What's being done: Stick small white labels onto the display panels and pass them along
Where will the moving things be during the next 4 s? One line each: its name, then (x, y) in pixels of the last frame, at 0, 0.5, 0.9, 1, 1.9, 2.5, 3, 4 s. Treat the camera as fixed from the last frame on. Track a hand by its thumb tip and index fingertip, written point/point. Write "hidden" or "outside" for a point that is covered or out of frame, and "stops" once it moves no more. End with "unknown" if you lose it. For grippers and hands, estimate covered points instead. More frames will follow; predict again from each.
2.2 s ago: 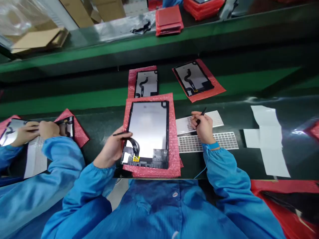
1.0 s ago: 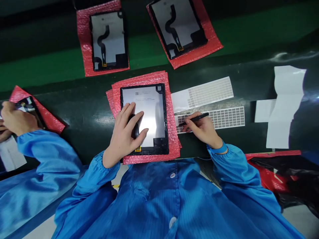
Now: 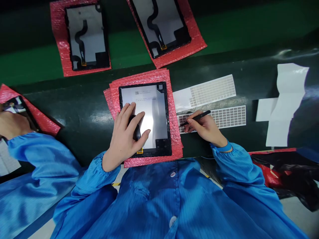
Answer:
black tweezers: (196, 118) (193, 92) (187, 94) (187, 95) (191, 92) (214, 88) (213, 87) (129, 91)
left hand: (148, 131)/(145, 114) (171, 133)/(167, 117) (170, 134)/(167, 115) (170, 134)/(168, 115) (171, 132)/(168, 112) (171, 132)/(166, 110) (171, 132)/(166, 110) (147, 141)/(147, 114)
right hand: (187, 119)/(189, 120) (186, 90)/(186, 95) (178, 94)/(181, 99) (178, 95)/(180, 100) (183, 91)/(184, 95) (202, 89)/(206, 90) (201, 87)/(204, 90) (120, 91)/(126, 94)

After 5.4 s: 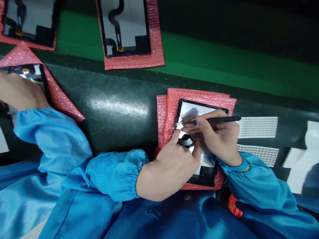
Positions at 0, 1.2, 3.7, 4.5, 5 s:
black tweezers: (211, 121) (251, 125) (271, 129) (268, 135) (268, 133)
display panel on pink bubble wrap: (198, 143) (189, 139) hidden (124, 14) (124, 14)
display panel on pink bubble wrap: (125, 21) (125, 21) outside (182, 129) (181, 130)
left hand: (191, 163)/(197, 139) (176, 147)/(164, 149) unknown
right hand: (197, 118)/(199, 120) (243, 117)/(237, 121) (272, 122)/(258, 121) (257, 132)/(254, 131) (258, 131)/(253, 131)

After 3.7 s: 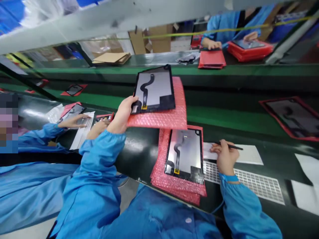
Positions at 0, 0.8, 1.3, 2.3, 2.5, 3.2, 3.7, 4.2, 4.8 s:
black tweezers: (228, 145) (234, 153) (234, 152) (178, 127) (177, 126) (177, 127) (200, 128) (222, 173) (219, 174)
display panel on pink bubble wrap: (155, 90) (175, 146) (175, 148) (181, 146) (180, 146) (180, 145) (180, 148) (175, 146) (175, 145)
left hand: (137, 98)/(137, 102) (169, 150)/(161, 151) (169, 154)/(163, 154) (165, 135)/(165, 132) (165, 135)/(165, 132) (164, 137)/(167, 134) (164, 138)/(167, 136) (167, 141)/(162, 133) (167, 148)/(164, 136)
right hand: (221, 139)/(222, 142) (223, 149)/(227, 152) (224, 148)/(227, 152) (172, 126)/(173, 128) (172, 126)/(173, 128) (171, 127)/(173, 128) (194, 125)/(195, 128) (212, 171)/(214, 172) (209, 173)/(211, 173)

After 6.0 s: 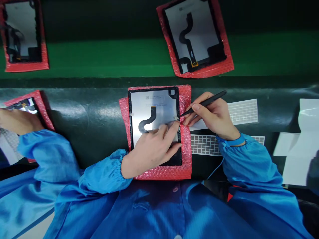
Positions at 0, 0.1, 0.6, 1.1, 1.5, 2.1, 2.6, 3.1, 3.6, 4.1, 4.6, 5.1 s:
black tweezers: (203, 104) (203, 104) (204, 104) (238, 111) (241, 113) (237, 111) (235, 113) (240, 114) (235, 119) (235, 119) (236, 116) (240, 116)
display panel on pink bubble wrap: (155, 127) (155, 127) (155, 127) (156, 130) (135, 122) (58, 23) (47, 44) stops
display panel on pink bubble wrap: (194, 36) (194, 36) (194, 36) (194, 36) (194, 36) (194, 36) (135, 30) hidden (160, 157) (162, 147) (157, 140) (153, 136)
left hand: (179, 143)/(178, 121) (180, 143)/(179, 120) (181, 142)/(177, 118) (143, 136)/(133, 132) (107, 129)/(110, 133) (74, 32)/(62, 25) (132, 37)/(127, 40) (113, 82)/(81, 15) (137, 154)/(130, 130) (138, 147)/(132, 124) (139, 144)/(139, 123) (142, 127)/(135, 108)
right hand: (193, 105)/(193, 106) (192, 106)/(193, 106) (193, 104)/(193, 105) (232, 105)/(228, 108) (238, 106)/(233, 108) (231, 107)/(228, 108) (228, 107)/(225, 109) (236, 109)/(232, 108) (220, 119)/(224, 118) (219, 118)/(223, 118) (225, 116)/(227, 117) (228, 115)/(230, 114)

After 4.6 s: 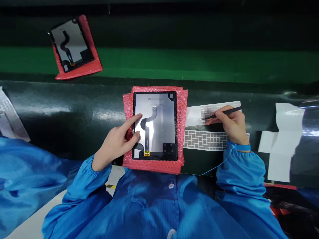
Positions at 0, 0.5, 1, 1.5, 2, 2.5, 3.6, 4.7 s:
black tweezers: (223, 113) (223, 109) (218, 113) (222, 106) (148, 97) (148, 98) (217, 130) (208, 140)
display panel on pink bubble wrap: (155, 125) (152, 123) (152, 124) (151, 123) (150, 121) (149, 119) (155, 125) (156, 124)
left hand: (138, 133)/(140, 114) (143, 118)/(137, 101) (141, 118)/(137, 101) (139, 118)/(134, 102) (137, 120)/(134, 107) (137, 119)/(132, 113) (136, 121)/(138, 113) (154, 134)/(157, 124)
right hand: (214, 112)/(216, 114) (214, 108)/(216, 109) (208, 111)/(212, 113) (217, 103)/(218, 109) (139, 96)/(144, 99) (140, 99)/(143, 101) (209, 126)/(214, 126) (199, 140)/(202, 139)

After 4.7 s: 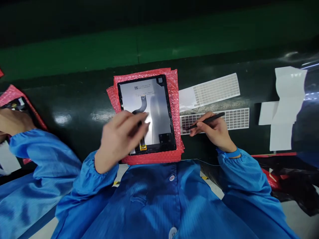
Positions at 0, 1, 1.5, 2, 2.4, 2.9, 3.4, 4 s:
black tweezers: (206, 121) (190, 86) (190, 85) (205, 79) (227, 77) (225, 77) (224, 88) (217, 94)
display panel on pink bubble wrap: (147, 114) (147, 114) (147, 114) (147, 114) (150, 118) (120, 61) (114, 45) (108, 31)
left hand: (146, 125)/(147, 114) (173, 130)/(168, 107) (172, 129)/(169, 106) (174, 130)/(169, 104) (127, 124)/(125, 129) (78, 42)/(81, 57) unknown
right hand: (196, 123)/(199, 122) (176, 90)/(181, 90) (176, 90)/(182, 89) (194, 78)/(197, 81) (214, 82)/(219, 77) (213, 79)/(219, 77) (206, 93)/(212, 91) (202, 99)/(208, 96)

